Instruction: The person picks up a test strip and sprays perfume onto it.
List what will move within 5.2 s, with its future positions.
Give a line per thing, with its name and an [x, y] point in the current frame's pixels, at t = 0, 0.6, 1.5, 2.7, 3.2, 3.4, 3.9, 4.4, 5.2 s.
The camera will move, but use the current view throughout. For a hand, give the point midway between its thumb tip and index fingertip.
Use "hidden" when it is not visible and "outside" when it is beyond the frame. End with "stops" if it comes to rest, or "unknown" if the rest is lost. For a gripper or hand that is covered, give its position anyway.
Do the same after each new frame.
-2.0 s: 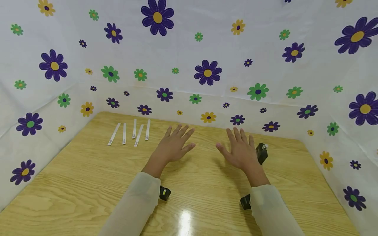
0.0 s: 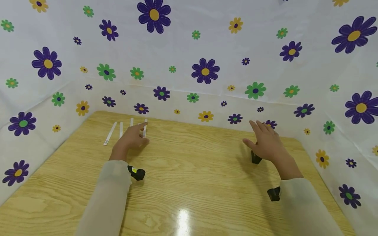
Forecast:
white paper test strip: [145, 128] [146, 128] [146, 127] [147, 126] [148, 126] [149, 126] [151, 124] [157, 126] [163, 126]
black perfume bottle: [256, 157] [256, 157] [257, 152] [256, 151] [255, 146] [254, 144] [252, 138] [249, 135] [247, 131]
left hand: [150, 131] [149, 131] [149, 130] [149, 130] [148, 131] [148, 130] [149, 128] [154, 128] [162, 127]
right hand: [246, 130] [256, 142] [257, 147] [256, 148] [256, 142] [254, 139] [249, 134] [246, 130] [244, 127]

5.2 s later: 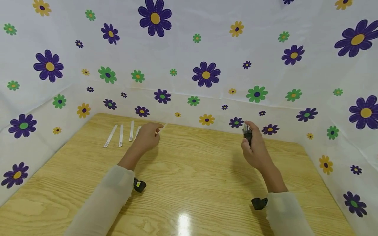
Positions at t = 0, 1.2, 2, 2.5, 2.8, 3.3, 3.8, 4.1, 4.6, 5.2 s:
white paper test strip: [162, 129] [200, 133] [212, 139] [214, 141] stops
black perfume bottle: [247, 136] [237, 138] [236, 142] [235, 142] [233, 142] stops
left hand: [162, 130] [194, 140] [205, 146] [207, 147] [208, 148] stops
right hand: [245, 130] [231, 132] [232, 137] [231, 137] [230, 138] stops

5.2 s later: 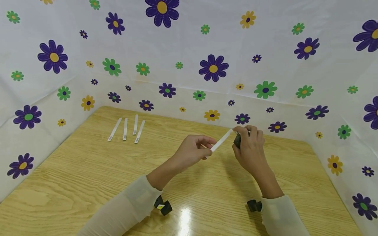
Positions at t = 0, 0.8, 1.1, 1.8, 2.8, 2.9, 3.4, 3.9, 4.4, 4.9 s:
white paper test strip: [221, 140] [220, 138] [214, 134] [189, 128] [176, 130] stops
left hand: [214, 147] [212, 145] [207, 140] [186, 132] [175, 133] [175, 134] [175, 135] [170, 131] [160, 127] [143, 125]

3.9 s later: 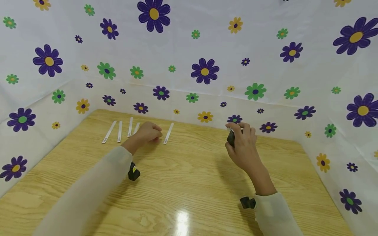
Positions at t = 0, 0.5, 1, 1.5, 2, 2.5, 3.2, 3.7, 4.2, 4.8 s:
left hand: [164, 133] [154, 129] [138, 126] [117, 131] [109, 135] stops

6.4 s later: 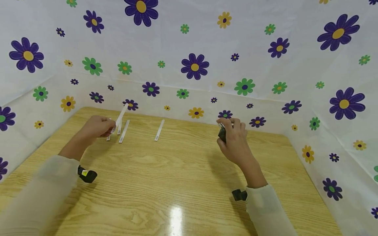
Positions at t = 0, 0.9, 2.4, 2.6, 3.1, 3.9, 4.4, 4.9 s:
white paper test strip: [120, 119] [154, 123] [199, 135] [200, 136] [201, 138] [202, 141] stops
left hand: [119, 128] [150, 132] [192, 143] [193, 145] [194, 146] [196, 149] stops

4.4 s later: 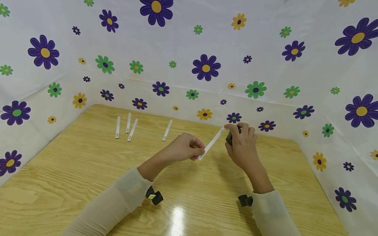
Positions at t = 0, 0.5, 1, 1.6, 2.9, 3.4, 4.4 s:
white paper test strip: [211, 143] [211, 143] [211, 143] [210, 142] [165, 125] [157, 130] [159, 133]
left hand: [205, 151] [205, 150] [205, 151] [203, 150] [164, 132] [157, 135] [157, 139]

